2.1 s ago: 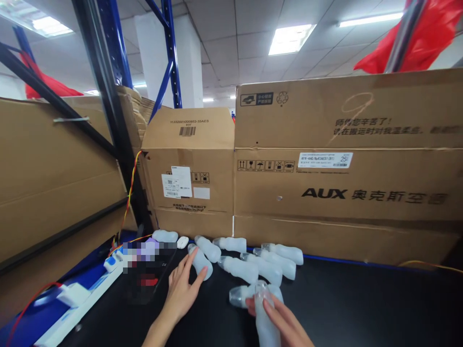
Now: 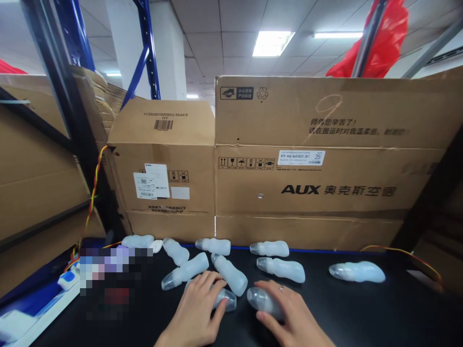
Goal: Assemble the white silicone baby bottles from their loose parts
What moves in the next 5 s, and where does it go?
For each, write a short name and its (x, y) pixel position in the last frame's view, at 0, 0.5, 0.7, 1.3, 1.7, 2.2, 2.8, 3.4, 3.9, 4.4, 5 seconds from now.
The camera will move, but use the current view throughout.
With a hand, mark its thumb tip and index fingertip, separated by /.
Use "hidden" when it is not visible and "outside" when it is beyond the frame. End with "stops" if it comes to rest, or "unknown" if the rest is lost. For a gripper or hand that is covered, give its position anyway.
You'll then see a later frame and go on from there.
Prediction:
white silicone baby bottle: (211, 297) (210, 286) (209, 288) (212, 289) (209, 282) (215, 288) (221, 279) (234, 300) (230, 291) (232, 276) (231, 280)
white silicone baby bottle: (270, 304) (269, 290) (270, 290) (281, 289) (287, 281) (296, 294) (279, 298) (273, 296) (269, 281) stops
clear dome bottle cap: (229, 301) (231, 285) (228, 288) (235, 288) (234, 268) stops
clear dome bottle cap: (255, 297) (254, 284) (258, 283) (259, 284) (268, 262) (249, 259) stops
left hand: (224, 300)/(231, 285) (226, 292)/(229, 275) (225, 298)/(226, 280) (226, 292)/(225, 267) (220, 280)/(219, 270) (217, 285)/(218, 270) (228, 263)/(222, 283) (233, 264)/(214, 277) (216, 259)/(207, 277) (219, 266)/(213, 283) (225, 304)/(220, 281)
right hand: (263, 313)/(256, 287) (258, 294)/(254, 276) (260, 295)/(259, 279) (276, 289)/(274, 277) (277, 282)/(281, 270) (277, 281)/(282, 277) (266, 287)/(281, 299) (263, 280)/(278, 297) (281, 268)/(297, 301) (256, 295)/(271, 308) outside

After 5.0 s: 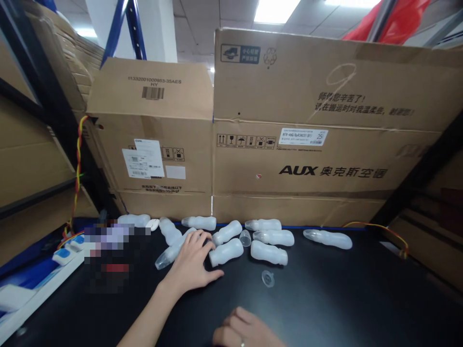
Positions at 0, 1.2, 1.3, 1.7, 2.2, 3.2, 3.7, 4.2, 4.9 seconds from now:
white silicone baby bottle: (226, 253) (211, 255) (214, 253) (220, 250) (222, 251) (235, 249) stops
white silicone baby bottle: (268, 254) (309, 245) (305, 249) (291, 249) (283, 245) (287, 239) stops
white silicone baby bottle: (227, 232) (227, 232) (227, 232) (227, 232) (227, 232) (227, 232) (227, 232) (227, 232) (195, 240)
white silicone baby bottle: (275, 237) (275, 237) (275, 237) (275, 237) (275, 237) (275, 237) (275, 237) (275, 237) (329, 228)
clear dome bottle cap: hidden hidden hidden hidden hidden hidden (211, 236) (211, 236) (198, 231)
clear dome bottle cap: hidden hidden hidden hidden hidden hidden (260, 234) (260, 234) (303, 221)
translucent screw collar ring: hidden hidden hidden (231, 237) (230, 241) (264, 248) stops
translucent screw collar ring: hidden (311, 228) (303, 233) (284, 244) (277, 241) (271, 244) stops
left hand: (221, 273)/(216, 254) (213, 237)/(217, 241) (216, 240)/(220, 241) (225, 252)/(220, 241) (227, 254)/(218, 256) (234, 261)/(231, 248) (213, 247)/(214, 234) (209, 239)/(208, 233) (201, 240)/(195, 228)
right hand: outside/(218, 342) (322, 230)/(303, 227) (310, 234)/(296, 231) (287, 242)/(289, 231) (279, 246)/(281, 230) (282, 244)/(286, 233) unknown

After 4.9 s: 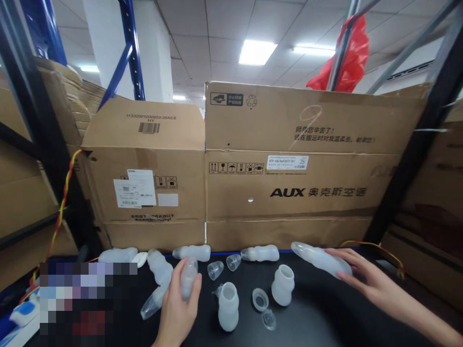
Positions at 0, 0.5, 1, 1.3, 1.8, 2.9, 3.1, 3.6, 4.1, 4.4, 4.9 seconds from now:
white silicone baby bottle: (187, 280) (192, 293) (198, 309) (208, 307) (219, 326) (212, 299) (205, 305) (213, 303) (214, 313) (211, 305) (211, 300)
white silicone baby bottle: (321, 259) (296, 280) (273, 298) (264, 284) (270, 316) (296, 292) (296, 300) (288, 292) (276, 296) (264, 285) (248, 272)
clear dome bottle cap: (191, 265) (197, 272) (205, 280) (220, 299) (240, 325) (235, 296) (232, 317) stops
clear dome bottle cap: (298, 249) (277, 270) (255, 294) (253, 274) (258, 307) (273, 331) stops

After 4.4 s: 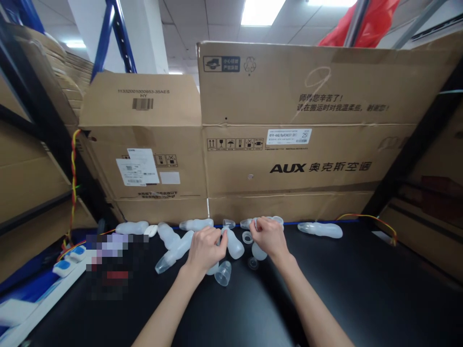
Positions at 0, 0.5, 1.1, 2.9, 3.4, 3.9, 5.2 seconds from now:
white silicone baby bottle: (212, 263) (212, 260) (212, 256) hidden (199, 242) (199, 244) (195, 246)
white silicone baby bottle: (260, 248) (247, 239) (260, 247) (254, 241) (254, 241) (252, 237) (280, 254)
left hand: (225, 232)/(217, 250) (219, 232)/(211, 242) (222, 233)/(209, 243) (216, 243)/(215, 218) (205, 243)/(204, 225) (202, 239)/(202, 233) (206, 243)/(194, 232)
right hand: (255, 220)/(259, 234) (247, 218)/(253, 228) (256, 225)/(262, 235) (292, 295)/(280, 279) (263, 298)/(256, 273) (259, 246)/(259, 232) (283, 227)/(277, 221)

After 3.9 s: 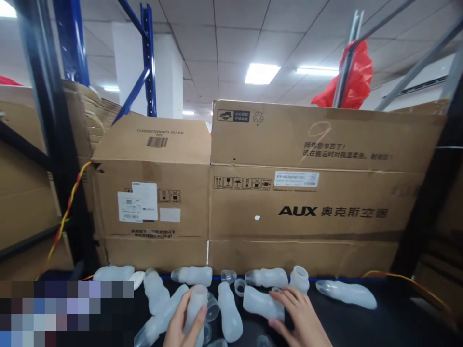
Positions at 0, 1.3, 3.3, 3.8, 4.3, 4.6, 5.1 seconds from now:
white silicone baby bottle: (347, 293) (347, 293) (347, 293) (347, 293) (347, 293) (367, 329) (339, 309)
white silicone baby bottle: (161, 317) (161, 317) (161, 317) (161, 317) (161, 317) (161, 317) (138, 328)
white silicone baby bottle: (195, 312) (191, 316) (190, 344) stops
white silicone baby bottle: (263, 305) (307, 345) (280, 310) (245, 306) (237, 307) stops
clear dome bottle cap: hidden (328, 291) (328, 291) (328, 291) (328, 291) (332, 302) (334, 287)
clear dome bottle cap: hidden outside outside outside outside outside (130, 301)
translucent screw collar ring: (199, 293) (193, 302) hidden hidden outside stops
translucent screw collar ring: hidden (294, 309) outside stops
right hand: (273, 319)/(271, 295) (305, 296)/(294, 281) (278, 313)/(284, 293) (252, 339)/(253, 321) (339, 310)/(324, 285) (337, 304)/(334, 293) (330, 287)/(335, 284)

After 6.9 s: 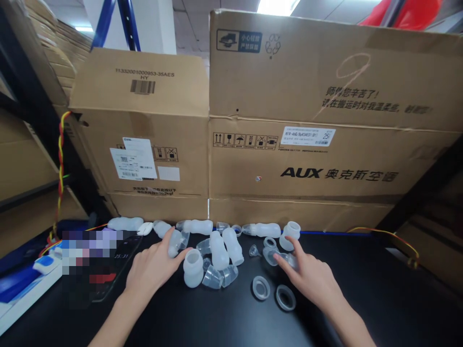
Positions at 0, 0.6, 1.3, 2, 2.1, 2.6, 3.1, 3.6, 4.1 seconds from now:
white silicone baby bottle: (291, 262) (298, 253) (313, 269) (312, 270) (311, 268) (307, 267) (297, 261) (287, 265) (276, 261)
white silicone baby bottle: (173, 245) (164, 247) (166, 255) (162, 259) (162, 257) (162, 261) (171, 254) (172, 270) (175, 270)
clear dome bottle cap: (271, 254) (283, 268) stops
clear dome bottle cap: (181, 239) (175, 238) (179, 251) stops
left hand: (187, 246)/(172, 231) (166, 251)/(164, 235) (172, 252)/(178, 237) (166, 240)/(167, 241) (170, 240)/(168, 238) (172, 229)/(161, 244) (175, 225)/(159, 245) (173, 232)/(157, 250) (172, 235)/(165, 250)
right hand: (279, 255)/(286, 241) (293, 245)/(301, 242) (303, 249)/(317, 252) (302, 241)/(321, 257) (302, 240)/(322, 259) (305, 242)/(314, 252) (298, 243)/(323, 263) (295, 243)/(310, 265) (293, 244)/(301, 258)

